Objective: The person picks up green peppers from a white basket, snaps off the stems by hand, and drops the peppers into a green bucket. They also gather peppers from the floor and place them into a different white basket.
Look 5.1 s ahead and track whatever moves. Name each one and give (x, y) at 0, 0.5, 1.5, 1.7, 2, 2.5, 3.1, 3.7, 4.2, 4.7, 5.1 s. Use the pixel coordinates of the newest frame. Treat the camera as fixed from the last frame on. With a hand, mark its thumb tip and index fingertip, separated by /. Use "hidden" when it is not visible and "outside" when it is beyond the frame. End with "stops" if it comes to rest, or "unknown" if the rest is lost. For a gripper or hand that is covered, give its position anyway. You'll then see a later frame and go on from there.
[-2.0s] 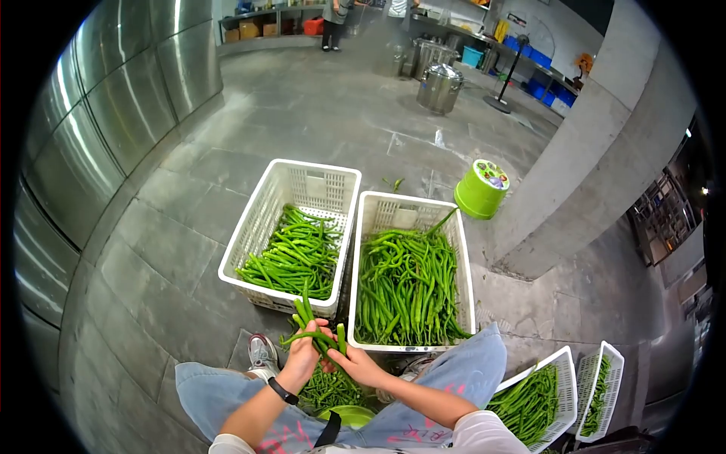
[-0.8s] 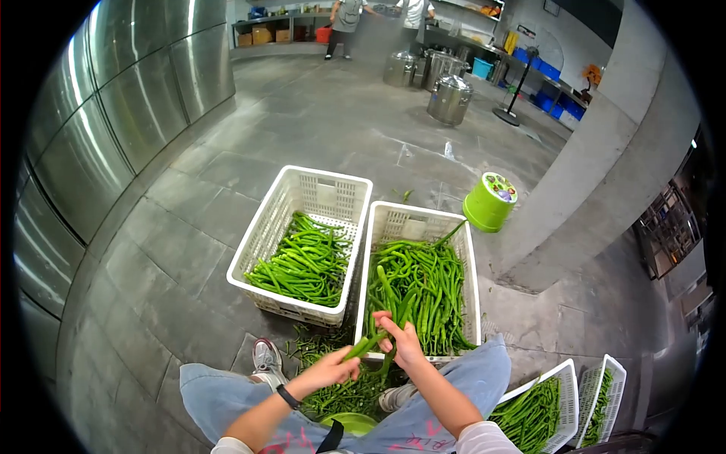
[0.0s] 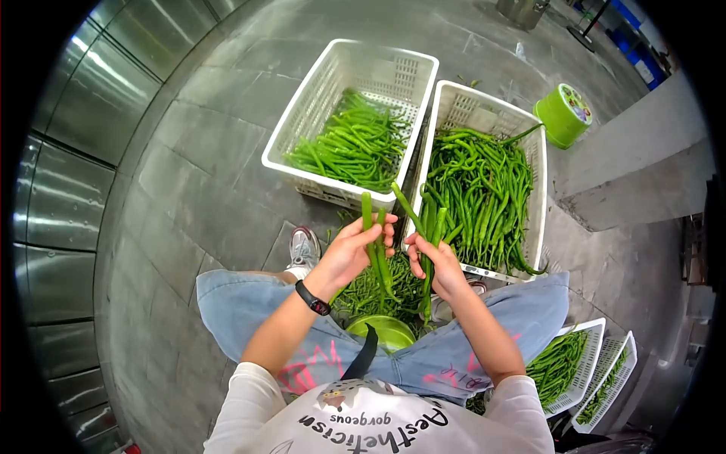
bunch of green peppers: (399, 241) (376, 242) (420, 249) (408, 243) (396, 238) (387, 253) (369, 245) (370, 230) (397, 261) (385, 269) (355, 261)
left hand: (377, 225)/(392, 218) (350, 206)/(360, 200) (400, 258)/(400, 247) (392, 242)/(396, 237) (385, 234)/(378, 225) (384, 229)/(391, 228) (355, 207)/(358, 210) (350, 204)/(352, 195) (394, 264)/(401, 253) (393, 252)/(397, 254) (369, 222)/(371, 227)
right hand: (421, 238)/(407, 244) (391, 271)/(392, 267) (419, 249)/(406, 263) (420, 242)/(404, 262) (413, 245)/(390, 256) (399, 261)/(376, 276) (403, 264)/(389, 272) (428, 245)/(427, 248) (416, 259)/(413, 271) (420, 252)/(408, 267) (428, 243)/(417, 256)

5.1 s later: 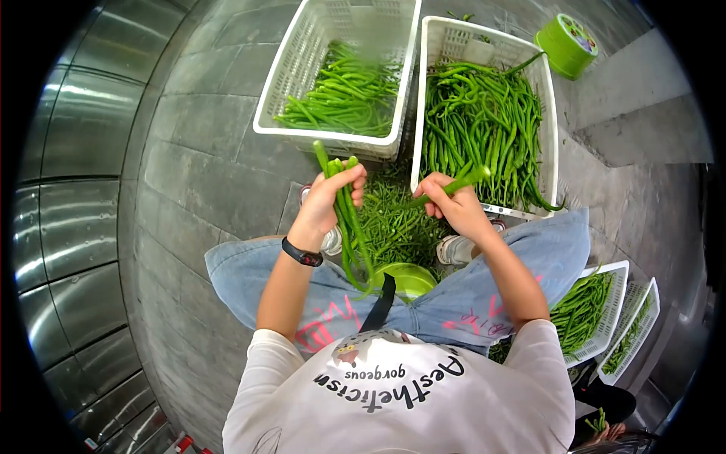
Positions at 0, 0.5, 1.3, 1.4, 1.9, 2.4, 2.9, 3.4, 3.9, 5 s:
bunch of green peppers: (349, 210) (381, 218) (329, 187) (329, 186) (341, 189) (330, 191) (318, 197) (365, 204) (294, 20) hidden
left hand: (358, 168)/(362, 172) (385, 180)/(399, 180) (288, 144)/(294, 148) (287, 148)/(294, 152) (308, 153)/(314, 161) (275, 144)/(284, 146) (275, 143)/(282, 148) (393, 203)/(377, 195) (327, 179)/(319, 156) (389, 217)/(391, 192)
right hand: (425, 182)/(416, 197) (387, 207)/(405, 230) (418, 181)/(411, 178) (432, 175)/(436, 165) (390, 220)/(395, 215) (380, 292)/(383, 280) (421, 184)/(419, 174) (366, 238)/(358, 201) (285, 39)/(295, 27) (459, 108)/(459, 105)

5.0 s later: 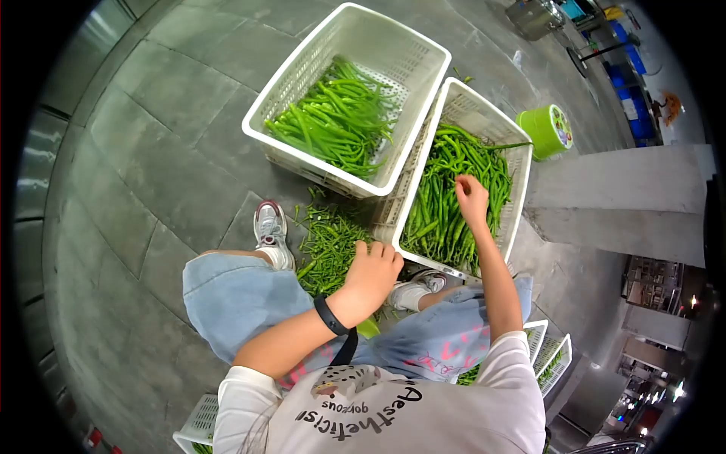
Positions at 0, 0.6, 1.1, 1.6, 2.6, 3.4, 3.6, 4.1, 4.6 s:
long green pepper: hidden hidden hidden hidden hidden hidden hidden (478, 234) (443, 251)
left hand: (385, 277)/(393, 254) (364, 241)/(367, 214) (370, 253)/(371, 227) (372, 255)/(373, 229) (390, 274)/(400, 245) (383, 277)/(391, 252) (383, 278)/(389, 254) (423, 244)/(428, 233) (423, 271)/(423, 265)
right hand: (459, 184)/(459, 181) (371, 128)/(384, 122) (369, 116)/(379, 119) (370, 118)/(374, 124) (484, 213)/(482, 210) (458, 242)/(457, 241) (465, 225)/(464, 218) (516, 229)/(510, 209) (464, 249)/(456, 231)

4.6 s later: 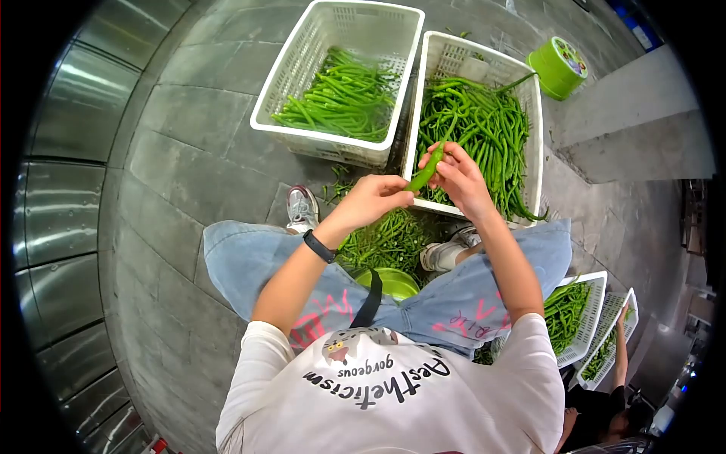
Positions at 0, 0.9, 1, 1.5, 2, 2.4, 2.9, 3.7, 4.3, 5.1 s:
long green pepper: (425, 173) (408, 190) (422, 177) (438, 165) (424, 180) (419, 169) (421, 173) (403, 192) (414, 213) (407, 204)
left hand: (410, 198)/(414, 195) (394, 174)/(392, 168) (391, 169)/(389, 161) (403, 192)/(400, 176) (395, 189)/(395, 179) (384, 184)/(380, 181) (381, 172)/(378, 175) (391, 198)/(391, 187) (405, 207)/(401, 207) (395, 209)/(402, 198)
right hand: (442, 163)/(432, 149) (404, 198)/(412, 187) (416, 183)/(422, 171) (456, 165)/(450, 154) (440, 180)/(434, 167) (423, 169)/(423, 159) (432, 173)/(424, 160) (405, 194)/(401, 205) (417, 204)/(411, 220) (409, 210)/(411, 203)

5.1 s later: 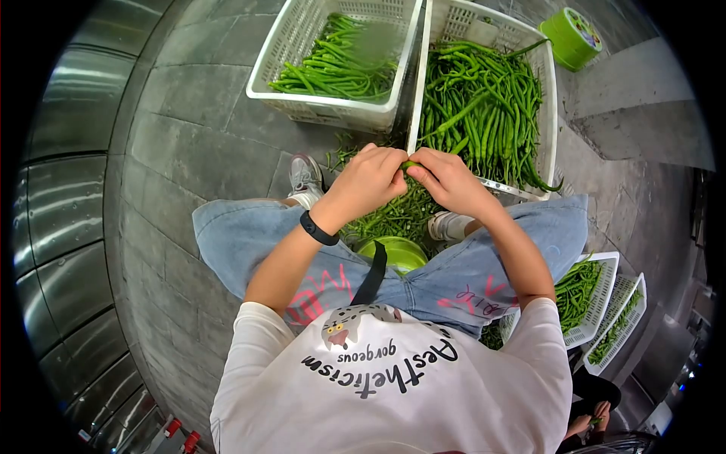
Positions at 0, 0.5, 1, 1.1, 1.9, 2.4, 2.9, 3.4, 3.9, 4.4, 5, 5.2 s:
long green pepper: (410, 167) (408, 162) (406, 181) (405, 182) (408, 144) (409, 164) (409, 176) (404, 193) (401, 190) (395, 164) hidden hidden
left hand: (396, 173)/(403, 160) (410, 162)/(402, 155) (401, 177)/(392, 183) (398, 177)/(391, 184) (413, 158)/(404, 132) (393, 170)/(401, 158) (400, 185)/(406, 173) (404, 205)/(404, 194) (401, 200)/(403, 195) (391, 173)/(399, 154) (356, 170)/(349, 150) (349, 182)/(345, 159)
right hand: (412, 173)/(414, 165) (413, 164)/(411, 162) (409, 187)/(407, 188) (408, 186)/(407, 192) (418, 144)/(409, 142) (415, 169)/(414, 163) (411, 186)/(420, 180) (413, 201)/(419, 199) (414, 196)/(414, 197) (405, 188)/(402, 161) (380, 19)/outside (440, 41)/(443, 39)

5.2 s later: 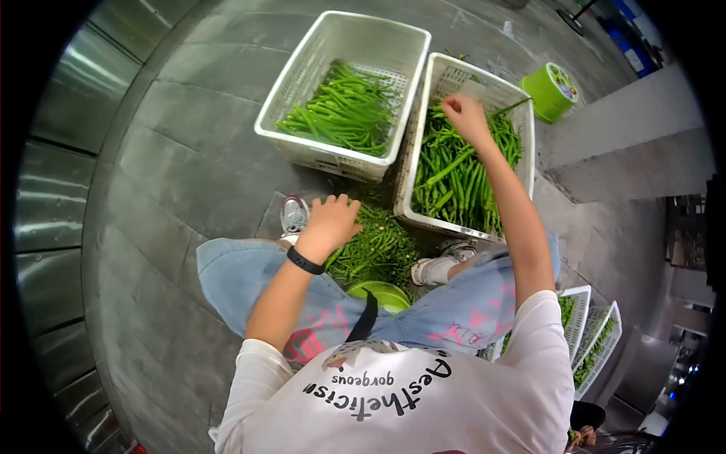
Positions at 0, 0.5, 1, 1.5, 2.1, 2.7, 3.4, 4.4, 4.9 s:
bunch of green peppers: hidden hidden hidden (495, 154) (401, 213) (396, 219) (397, 218) (384, 207) (398, 220)
left hand: (356, 228)/(353, 207) (368, 232)/(367, 212) (368, 233)/(369, 212) (373, 226)/(373, 207) (416, 236)/(413, 185) (420, 213)/(419, 206) (416, 227)/(414, 221) (409, 202)/(408, 199) (418, 229)/(414, 214)
right hand: (444, 106)/(446, 105) (450, 186)/(444, 180) (460, 198)/(451, 196) (489, 159)/(495, 142) (396, 215)/(395, 197) (427, 198)/(427, 203) (428, 231)/(428, 220) (426, 230)/(431, 225) (423, 208)/(419, 215)

